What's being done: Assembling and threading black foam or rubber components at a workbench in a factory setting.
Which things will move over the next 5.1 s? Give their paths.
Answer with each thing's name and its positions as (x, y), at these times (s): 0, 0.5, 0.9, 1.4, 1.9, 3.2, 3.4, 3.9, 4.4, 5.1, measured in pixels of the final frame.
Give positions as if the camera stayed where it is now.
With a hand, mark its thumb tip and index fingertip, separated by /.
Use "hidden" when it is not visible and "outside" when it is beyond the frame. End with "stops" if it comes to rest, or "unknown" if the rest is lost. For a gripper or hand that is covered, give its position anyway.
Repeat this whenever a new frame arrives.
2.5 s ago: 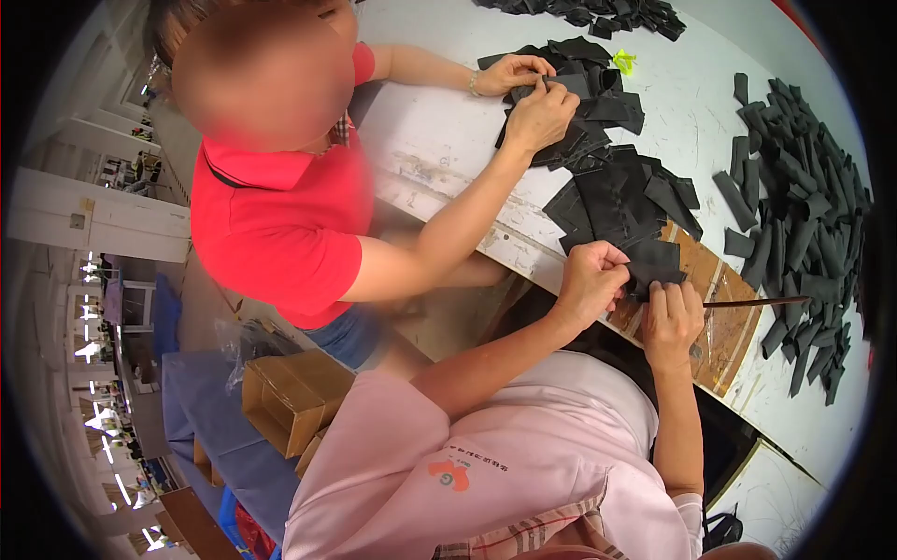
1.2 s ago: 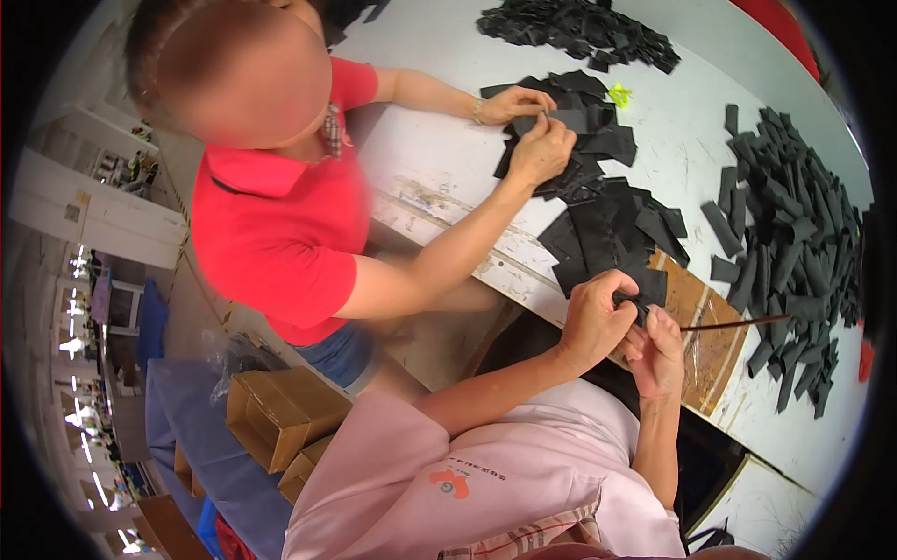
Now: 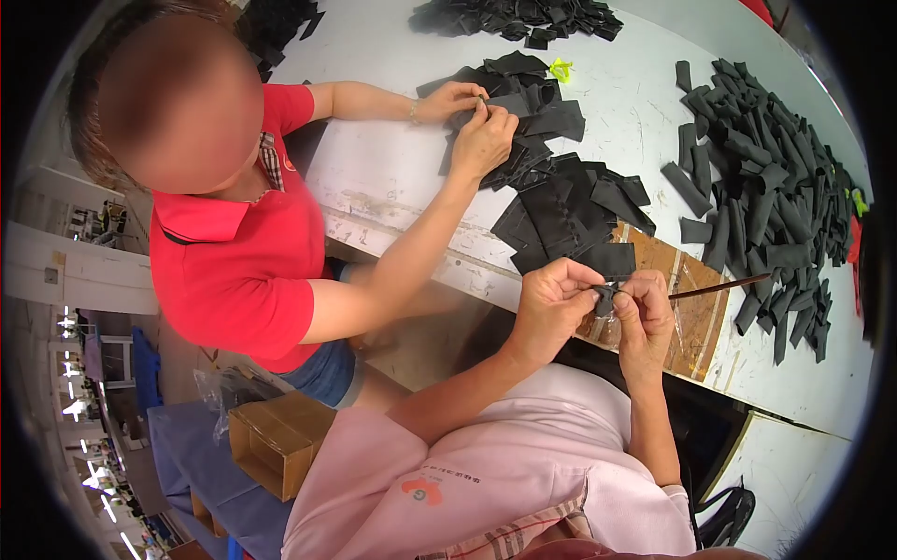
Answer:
black fabric sleeve: (605, 298) (620, 333) (659, 323) (755, 263) (743, 278) (748, 290) (745, 274) (742, 277) (743, 285) (748, 269)
left hand: (594, 294)/(598, 285) (611, 335)/(632, 304) (648, 303)/(666, 282) (749, 237)/(751, 234) (724, 265)/(723, 256) (727, 280)/(722, 269) (715, 249)/(717, 240) (714, 263)/(712, 255) (717, 278)/(716, 267) (713, 250)/(715, 250)
right hand: (616, 294)/(622, 297) (639, 306)/(627, 311) (681, 323)/(674, 323) (781, 259)/(769, 262) (740, 289)/(733, 271) (731, 287)/(725, 263) (733, 281)/(732, 267) (735, 288)/(727, 270) (723, 289)/(716, 271) (730, 281)/(728, 268)

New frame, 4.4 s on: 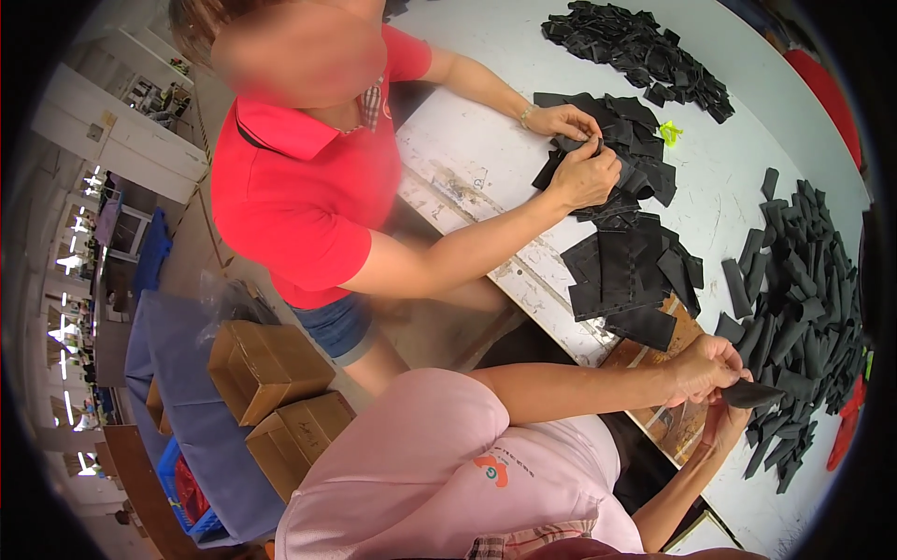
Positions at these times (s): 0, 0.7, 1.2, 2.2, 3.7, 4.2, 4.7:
black fabric sleeve: (750, 395) (760, 383) (750, 388) (744, 394) (747, 459) (747, 459) (725, 382)
left hand: (735, 379)/(737, 370) (742, 354)/(743, 355) (734, 357)/(732, 357) (702, 362)/(702, 357) (588, 242)/(588, 237) (631, 248)/(633, 241) (757, 391)/(771, 379)
right hand: (734, 391)/(733, 373) (743, 387)/(745, 374) (733, 388)/(734, 375) (728, 393)/(726, 384) (712, 382)/(699, 401) (725, 390)/(711, 397) unknown

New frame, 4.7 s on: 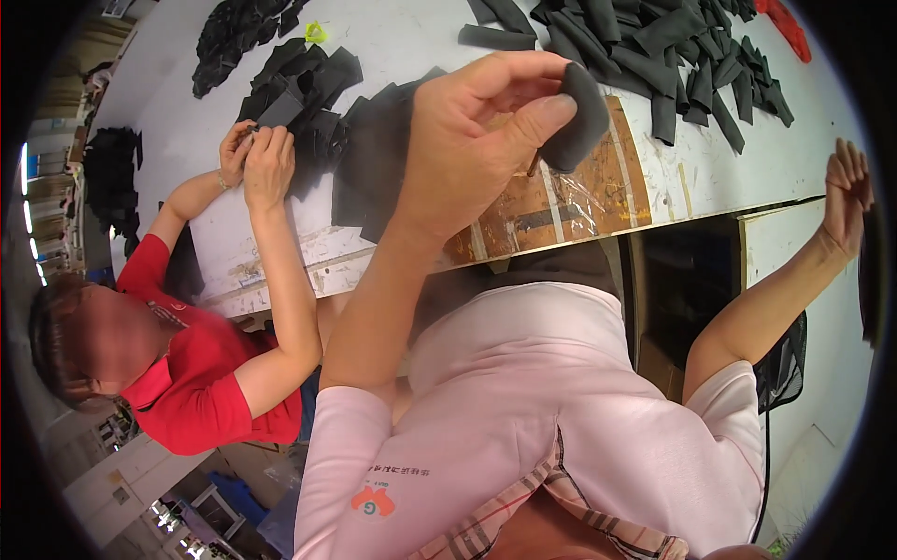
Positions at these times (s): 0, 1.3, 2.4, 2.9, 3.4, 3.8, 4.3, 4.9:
black fabric sleeve: (579, 119) (561, 107) (563, 123) hidden hidden hidden hidden hidden
black stitched fabric sleeve: hidden hidden hidden hidden (399, 68) (411, 189) (415, 207) (446, 241)
left hand: (566, 106)/(574, 68) (572, 112)/(571, 104) (518, 89)/(520, 80) (414, 96)/(401, 82) (394, 96)/(392, 94) (424, 200)/(421, 193) (408, 217)/(404, 193) (432, 245)/(436, 225)

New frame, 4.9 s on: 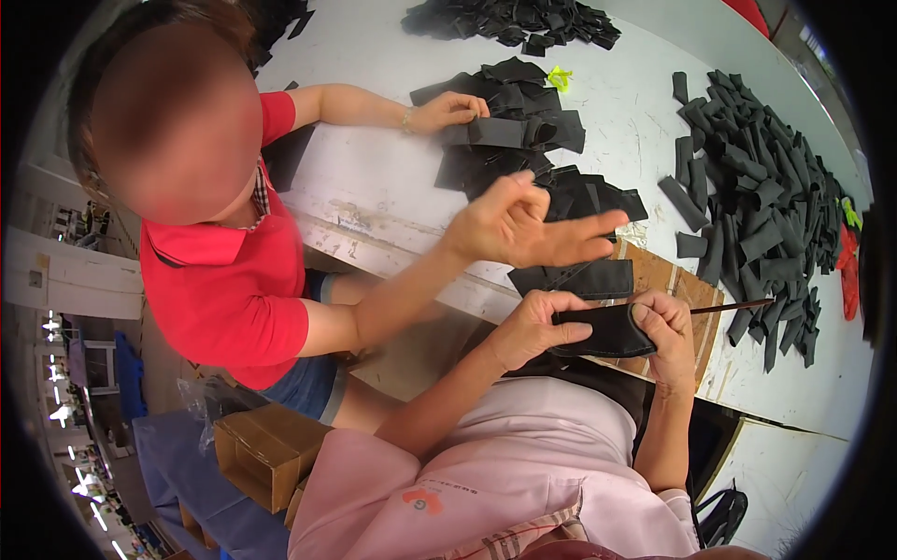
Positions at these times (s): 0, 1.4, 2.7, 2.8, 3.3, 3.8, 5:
black stitched fabric sleeve: (603, 330) (603, 318) (600, 276) (597, 261) (598, 257) (597, 262) hidden
black fabric strip: hidden (501, 140) (501, 140) (501, 140) (501, 140) (501, 140) (481, 153)
left hand: (590, 326)/(596, 313) (595, 314)/(594, 313) (581, 269)/(576, 267) (541, 217)/(538, 218) (446, 66)/(444, 65) (451, 52)/(450, 51) (453, 168)/(446, 156)
right hand: (639, 309)/(631, 320) (613, 328)/(620, 318) (623, 265)/(624, 269) (624, 240)/(622, 246) (628, 236)/(624, 239) (625, 246)/(622, 246) (498, 166)/(510, 148)

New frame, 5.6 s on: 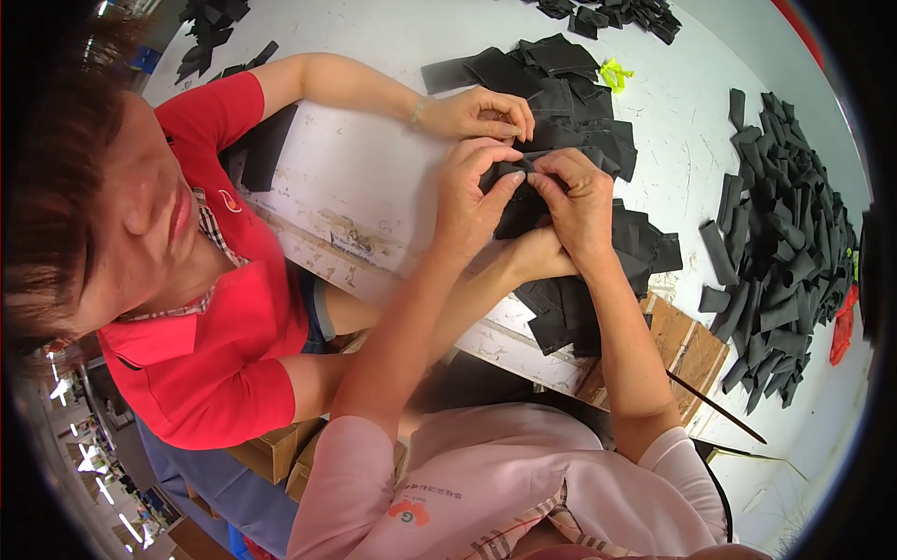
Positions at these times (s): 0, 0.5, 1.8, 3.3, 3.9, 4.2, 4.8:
black fabric strip: (519, 176) (513, 186) (538, 157) stops
left hand: (516, 175)/(517, 155) (510, 177)/(509, 168) (460, 165)/(457, 163) (416, 184)/(412, 181) stops
right hand: (537, 180)/(539, 168) (531, 193)/(536, 180) (623, 242)/(619, 240) (609, 319)/(609, 320) stops

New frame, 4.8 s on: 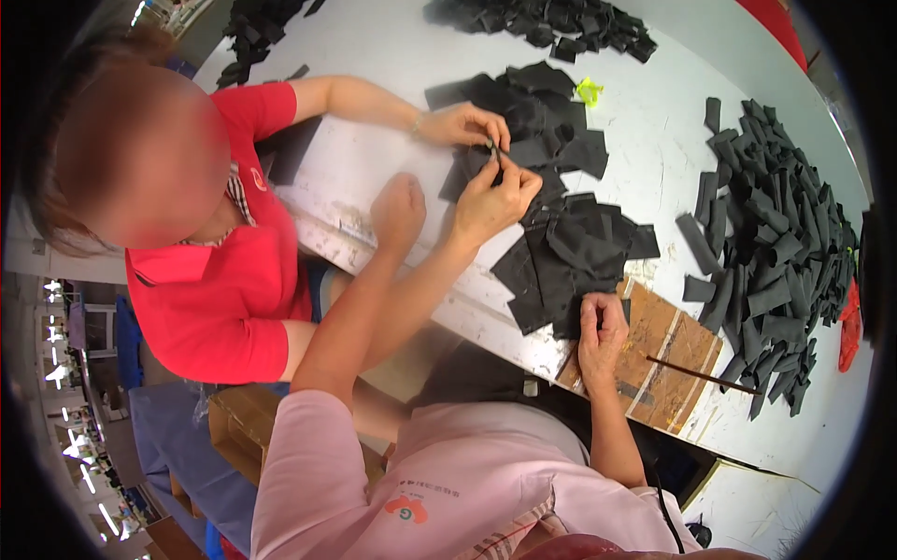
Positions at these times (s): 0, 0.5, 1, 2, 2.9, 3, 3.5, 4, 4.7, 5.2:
black stitched fabric sleeve: (583, 245) (583, 245) (583, 245) (583, 245) (583, 245) (583, 245) (583, 245) (583, 245) (581, 236) (602, 232)
left hand: (413, 183)/(412, 183) (413, 182)/(411, 182) (411, 183)/(410, 181) (411, 183)/(410, 182) (420, 185)/(418, 185) (432, 182)/(428, 183) (421, 188)/(418, 184) (430, 182)/(427, 183) (409, 182)/(406, 182) (406, 187)/(402, 186)

